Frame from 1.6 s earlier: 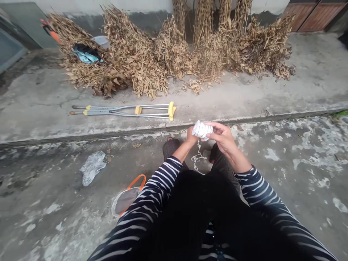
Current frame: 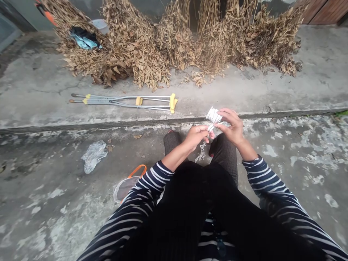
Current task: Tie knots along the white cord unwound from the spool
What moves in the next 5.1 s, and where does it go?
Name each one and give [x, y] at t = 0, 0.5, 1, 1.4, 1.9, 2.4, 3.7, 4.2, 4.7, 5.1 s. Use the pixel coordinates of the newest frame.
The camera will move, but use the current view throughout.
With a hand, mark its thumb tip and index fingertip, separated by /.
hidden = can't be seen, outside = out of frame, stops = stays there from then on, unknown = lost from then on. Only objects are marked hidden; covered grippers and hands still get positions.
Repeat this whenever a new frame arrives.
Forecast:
white cord spool: [215, 116] [209, 121] [213, 111] [221, 90] [214, 87] [216, 84] hidden hidden outside [265, 23]
loose white cord: [203, 147] [203, 149] [202, 145] [204, 139] [204, 137] [201, 133] [209, 97] [204, 105] [199, 111] [224, 114]
left hand: [210, 133]/[213, 135] [210, 132]/[212, 135] [208, 128]/[208, 133] [206, 121]/[206, 117] [216, 107]/[218, 113] [211, 113]/[213, 116] [196, 107]/[193, 113] unknown
right hand: [214, 125]/[216, 114] [210, 129]/[209, 119] [217, 119]/[211, 112] [227, 101]/[216, 93] [220, 99]/[209, 92] [222, 96]/[211, 89] unknown

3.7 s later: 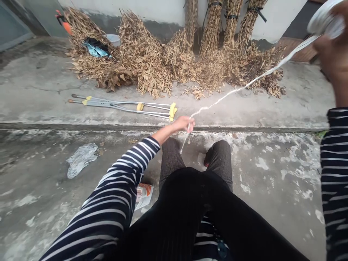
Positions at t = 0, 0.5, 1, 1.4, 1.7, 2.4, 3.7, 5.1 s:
white cord spool: hidden hidden outside [253, 57] [240, 68] [218, 104] [204, 127] [207, 130]
loose white cord: [209, 107] [204, 113] [199, 119] [221, 122] [222, 122] [197, 141] [198, 143] [192, 148]

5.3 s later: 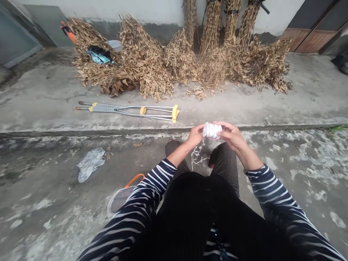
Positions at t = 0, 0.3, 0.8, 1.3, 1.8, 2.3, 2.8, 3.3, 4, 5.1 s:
white cord spool: [212, 130] [212, 128] [217, 128] [216, 119] [216, 111] [213, 109] [225, 102] [220, 106] [221, 102] [226, 98]
loose white cord: [197, 152] [197, 155] [201, 153] [201, 153] [203, 149] [199, 146] [205, 147] [206, 148] [205, 147] [206, 145]
left hand: [214, 131]/[212, 127] [211, 128]/[213, 126] [213, 131]/[215, 130] [211, 126]/[214, 125] [216, 115]/[215, 122] [207, 116]/[208, 116] [211, 128]/[216, 130] [211, 122]/[213, 128] [215, 115]/[216, 119] [220, 119]/[218, 119]
right hand: [215, 134]/[216, 126] [217, 130]/[216, 123] [220, 132]/[220, 125] [218, 123]/[221, 114] [217, 116]/[221, 106] [215, 114]/[218, 105] [225, 106]/[229, 97] [220, 111]/[224, 102] [221, 108]/[225, 98] [226, 103]/[231, 92]

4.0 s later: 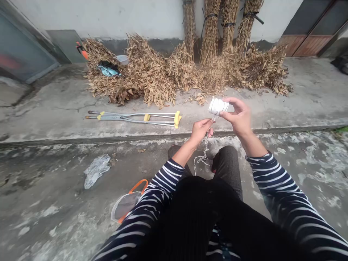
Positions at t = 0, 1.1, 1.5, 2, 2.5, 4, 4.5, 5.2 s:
white cord spool: [219, 107] [223, 102] [221, 106] [219, 108] [213, 114] [204, 137] [214, 141] [215, 143]
loose white cord: [206, 150] [207, 148] [201, 150] [205, 150] [204, 150] [200, 154] [190, 141] [196, 155]
left hand: [215, 119]/[216, 123] [220, 122]/[218, 123] [214, 121]/[212, 122] [219, 128]/[216, 128] [211, 134]/[209, 140] [196, 111]/[196, 109] [203, 112]/[204, 111] [210, 135]/[207, 138]
right hand: [219, 112]/[223, 103] [223, 107]/[228, 97] [223, 110]/[227, 101] [218, 113]/[222, 104] [215, 121]/[216, 112] [208, 142]/[202, 139] [223, 144]/[216, 135] [222, 145]/[217, 136]

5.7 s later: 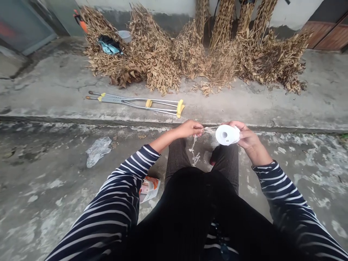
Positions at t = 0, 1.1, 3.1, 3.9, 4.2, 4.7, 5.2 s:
white cord spool: [227, 135] [258, 136] [317, 87] [257, 94] [310, 77] [239, 108] [237, 115]
loose white cord: [194, 144] [192, 136] hidden [215, 143] [191, 139] [215, 143] [209, 142]
left hand: [206, 135]/[202, 137] [212, 107]/[218, 98] unknown
right hand: [236, 137]/[230, 128] [275, 137]/[263, 129] [318, 103]/[341, 63] [263, 99]/[263, 90] [315, 87]/[334, 68] [247, 111]/[244, 102] [244, 117]/[240, 109]

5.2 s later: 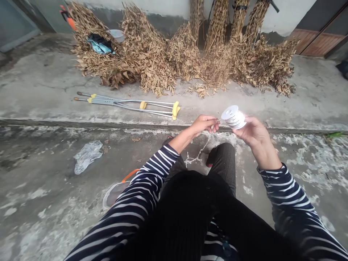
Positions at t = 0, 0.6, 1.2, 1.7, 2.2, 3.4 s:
white cord spool: [234, 117] [228, 118] [219, 129] [217, 136] [218, 139] [220, 151]
loose white cord: [206, 145] [196, 146] [197, 151] [197, 150] [198, 151] [198, 148]
left hand: [220, 122]/[218, 125] [205, 121]/[207, 116] [216, 125]/[217, 122] [213, 119]/[216, 121] [214, 125]/[214, 124] [207, 129]/[211, 131]
right hand: [240, 120]/[236, 112] [236, 119]/[231, 111] [227, 131]/[221, 124] [223, 141]/[220, 127] [225, 142]/[220, 129] [230, 150]/[221, 140]

